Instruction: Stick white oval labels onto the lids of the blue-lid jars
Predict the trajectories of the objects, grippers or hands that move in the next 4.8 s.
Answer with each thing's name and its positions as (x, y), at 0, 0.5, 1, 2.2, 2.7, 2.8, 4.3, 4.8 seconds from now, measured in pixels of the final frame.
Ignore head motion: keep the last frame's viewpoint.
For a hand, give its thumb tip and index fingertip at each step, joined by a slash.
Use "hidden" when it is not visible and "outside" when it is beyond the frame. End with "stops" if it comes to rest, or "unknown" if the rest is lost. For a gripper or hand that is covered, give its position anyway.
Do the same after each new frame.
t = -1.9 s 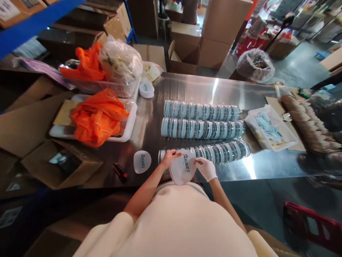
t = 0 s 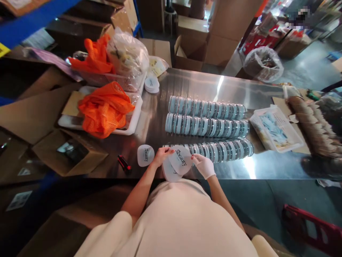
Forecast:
stack of white oval labels: (173, 169) (170, 186) (168, 165) (157, 172) (157, 171) (157, 171) hidden (153, 171)
white oval Sbeauty label: (181, 159) (197, 160) (188, 157) hidden hidden hidden hidden hidden
white oval Sbeauty label: hidden (171, 183) (170, 163) (165, 165) (182, 159) (179, 157) stops
left hand: (175, 151)/(174, 152) (169, 174)/(170, 169) (167, 153)/(168, 151) (162, 155)/(162, 156) (161, 154)/(163, 148) (163, 155)/(165, 148) unknown
right hand: (194, 157)/(192, 157) (205, 161)/(203, 162) (191, 154)/(190, 157) (176, 162)/(175, 163) (187, 157)/(188, 159) (182, 155)/(182, 157) (178, 151)/(178, 153) (179, 153)/(178, 153)

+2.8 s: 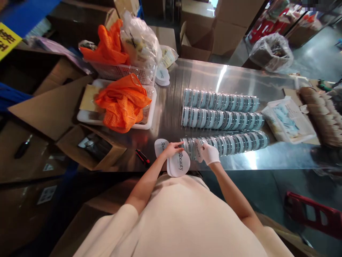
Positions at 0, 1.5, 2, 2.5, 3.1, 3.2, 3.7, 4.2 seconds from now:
white oval Sbeauty label: (180, 162) hidden (175, 162) (177, 162) (182, 162) (183, 160) (194, 149) (189, 151)
right hand: (203, 149)/(202, 151) (197, 146)/(196, 147) (197, 147)/(195, 147) (198, 150)/(197, 152) (190, 159)/(189, 158) (191, 159)/(191, 158) (201, 148)/(200, 149) (189, 147)/(189, 148)

